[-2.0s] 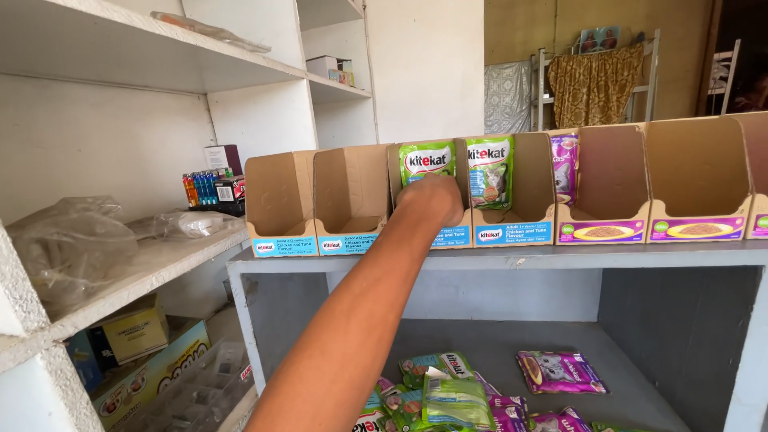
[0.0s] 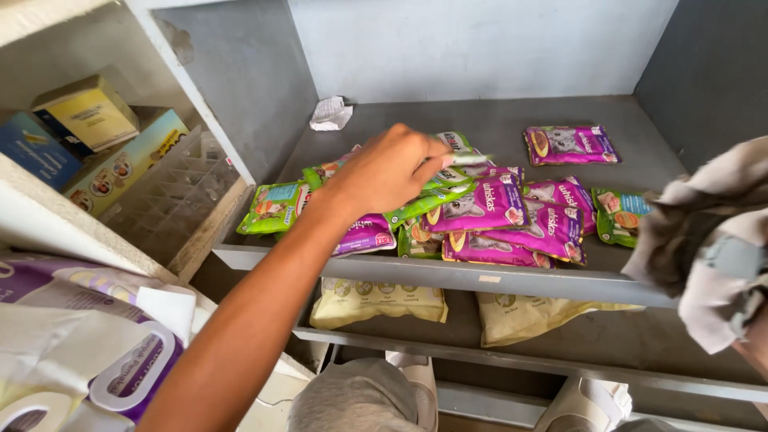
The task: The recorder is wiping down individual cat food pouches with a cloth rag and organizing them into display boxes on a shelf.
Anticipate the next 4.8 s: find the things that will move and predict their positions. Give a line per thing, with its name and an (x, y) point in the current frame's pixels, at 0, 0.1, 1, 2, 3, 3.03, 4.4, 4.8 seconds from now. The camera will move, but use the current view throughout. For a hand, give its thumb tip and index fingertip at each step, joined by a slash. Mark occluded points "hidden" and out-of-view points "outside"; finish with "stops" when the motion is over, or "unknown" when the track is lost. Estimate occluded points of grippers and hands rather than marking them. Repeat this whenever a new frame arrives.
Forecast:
green Kitekat pouch: (456, 161) (462, 150) (521, 171) (520, 156) (504, 197) (505, 195) (543, 127) (526, 127)
striped cloth rag: hidden (702, 232) outside (577, 182) (585, 177) (587, 180) (543, 203) (561, 187)
left hand: (438, 162)/(433, 173) (445, 137)/(449, 145) (508, 157)/(555, 130) (456, 156)/(566, 149) (453, 160)/(567, 149) (454, 161)/(565, 148) (445, 156)/(541, 152) (479, 154)/(550, 152)

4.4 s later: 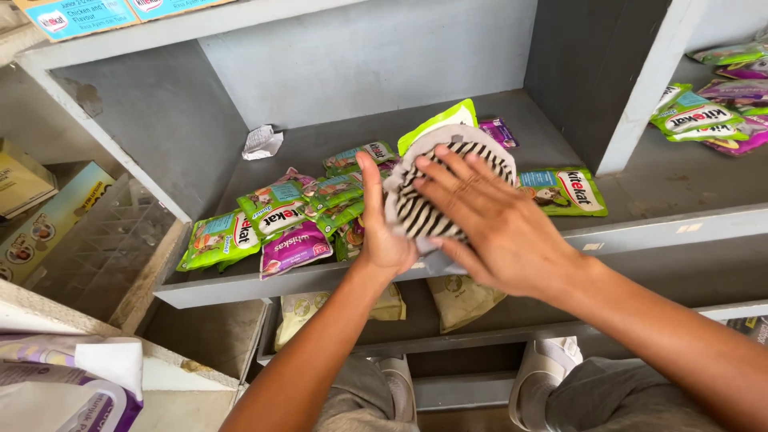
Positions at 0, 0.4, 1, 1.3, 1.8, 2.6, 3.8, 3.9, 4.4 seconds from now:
green Kitekat pouch: (444, 124) (431, 126) (479, 114) (480, 120) (421, 189) (450, 127) (429, 128) (430, 129) (420, 205)
striped cloth rag: (446, 190) (458, 173) (456, 175) (451, 182) (470, 168) (448, 189) (445, 188) (438, 186) (469, 161)
left hand: (357, 164)/(440, 146) (387, 157)/(447, 145) (375, 163)/(449, 145) (376, 168)/(442, 150) (375, 163)/(453, 142) (370, 164)/(441, 147) (350, 161)/(443, 157) (351, 164)/(429, 141) (363, 163)/(444, 140)
right hand: (432, 232)/(425, 169) (437, 217)/(438, 153) (441, 223)/(434, 156) (436, 229)/(429, 161) (449, 215)/(442, 144) (437, 233)/(426, 166) (429, 242)/(418, 178) (430, 226)/(424, 159) (443, 221)/(435, 145)

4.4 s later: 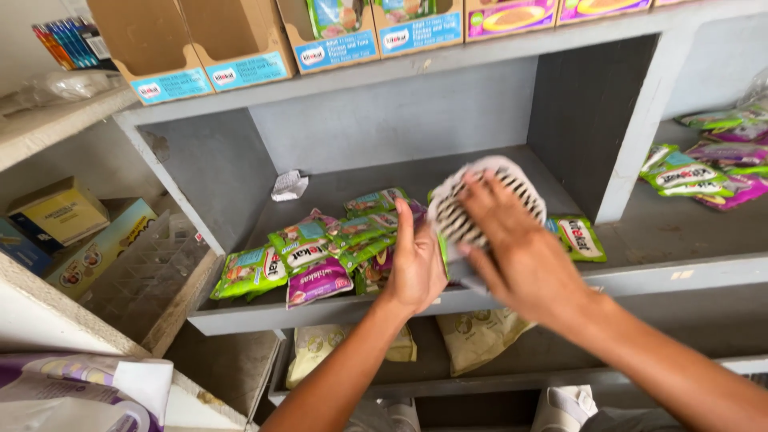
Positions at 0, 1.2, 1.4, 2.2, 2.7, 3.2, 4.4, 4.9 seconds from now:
green Kitekat pouch: (442, 246) (437, 188) (450, 172) (440, 190) (446, 186) (459, 187) (448, 186) (440, 194)
striped cloth rag: (485, 210) (471, 220) (471, 219) (470, 222) (477, 220) (464, 236) (460, 242) (474, 223)
left hand: (395, 208)/(463, 192) (418, 213)/(458, 194) (425, 217)/(449, 197) (398, 208)/(470, 196) (395, 208)/(464, 203) (398, 214)/(467, 202) (385, 209)/(458, 205) (384, 211)/(458, 200)
right hand: (462, 260)/(457, 196) (462, 261)/(452, 200) (455, 267)/(453, 199) (462, 255)/(454, 199) (461, 262)/(458, 205) (460, 269)/(453, 214) (455, 287)/(444, 228) (459, 260)/(460, 206)

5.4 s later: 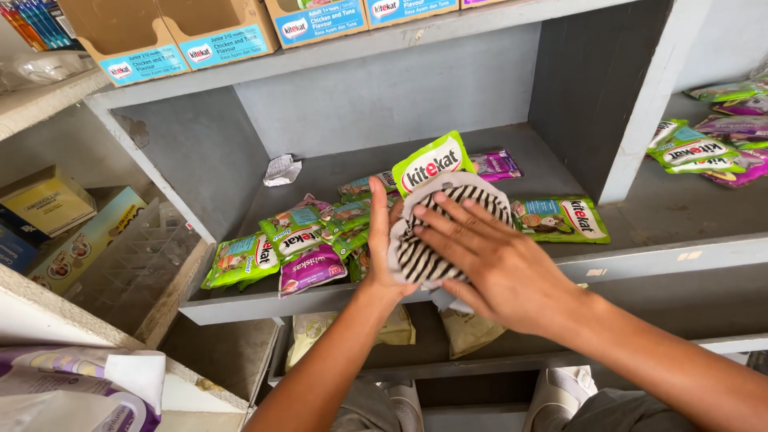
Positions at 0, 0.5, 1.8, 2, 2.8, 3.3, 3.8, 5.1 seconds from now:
green Kitekat pouch: (434, 166) (430, 164) (420, 161) (414, 164) (407, 164) stops
striped cloth rag: (446, 230) (461, 209) (464, 205) (458, 209) (459, 218) (467, 208) (464, 221) (468, 210)
left hand: (371, 188)/(445, 190) (374, 187)/(441, 182) (385, 182)/(439, 167) (385, 181)/(435, 165) (394, 181)/(418, 175) (386, 179)/(427, 163) (392, 179)/(430, 158) (389, 173)/(430, 145)
right hand: (441, 274)/(427, 214) (444, 262)/(440, 200) (448, 262)/(436, 198) (450, 261)/(434, 203) (462, 265)/(447, 207) (457, 254)/(450, 195) (454, 262)/(448, 203) (462, 262)/(443, 205)

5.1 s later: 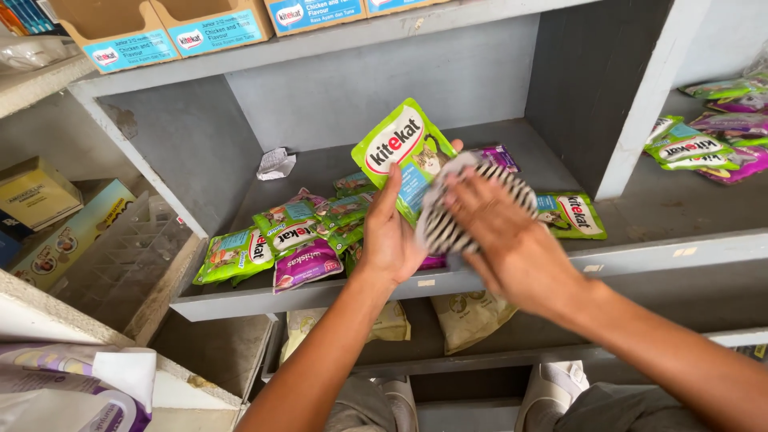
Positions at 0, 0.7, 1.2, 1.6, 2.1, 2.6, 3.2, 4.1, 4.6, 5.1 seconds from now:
green Kitekat pouch: (406, 158) (417, 160) (407, 161) (413, 159) (411, 158) (427, 157) (445, 153) (436, 155) (416, 163) (413, 162)
striped cloth rag: (470, 204) (453, 236) (471, 208) (467, 222) (462, 219) (458, 212) (454, 212) (456, 220) (473, 204) (454, 229)
left hand: (391, 165)/(433, 136) (380, 168)/(427, 145) (376, 167)/(426, 138) (378, 167)/(431, 139) (357, 170)/(427, 138) (366, 170)/(439, 159) (372, 175)/(448, 171) (377, 178)/(439, 169) (371, 173)/(421, 149) (372, 172)/(411, 157)
right hand: (463, 258)/(446, 199) (453, 279)/(434, 221) (458, 259)/(448, 197) (454, 270)/(444, 208) (460, 264)/(441, 202) (468, 256)/(436, 203) (449, 258)/(438, 195) (452, 266)/(437, 203) (463, 255)/(454, 191) (454, 277)/(435, 217)

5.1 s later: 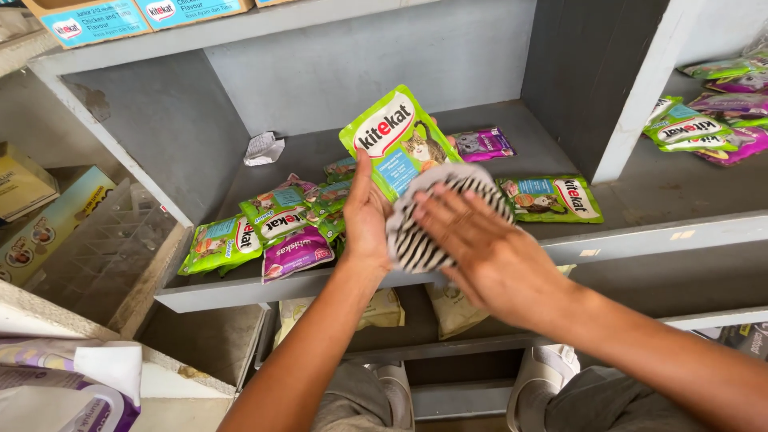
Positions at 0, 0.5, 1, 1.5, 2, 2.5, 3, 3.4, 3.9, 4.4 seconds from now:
green Kitekat pouch: (402, 146) (400, 149) (398, 149) (399, 144) (422, 146) (461, 133) (433, 183) (439, 139) (401, 155) (413, 167)
striped cloth rag: (446, 216) (461, 211) (466, 201) (459, 208) (463, 178) (454, 197) (481, 169) (465, 186) (464, 194) (490, 163)
left hand: (359, 158)/(400, 141) (359, 154)/(411, 124) (361, 154)/(416, 123) (361, 156)/(410, 131) (358, 165)/(438, 152) (379, 176)/(447, 171) (372, 172)/(464, 145) (362, 169)/(457, 153) (316, 168)/(404, 136) (334, 168)/(421, 138)
right hand: (447, 265)/(426, 203) (452, 260)/(440, 199) (455, 253)/(443, 193) (458, 255)/(435, 193) (459, 231)/(442, 169) (442, 243)/(429, 179) (460, 212)/(463, 145) (451, 242)/(434, 178) (468, 248)/(436, 196) (484, 225)/(463, 163)

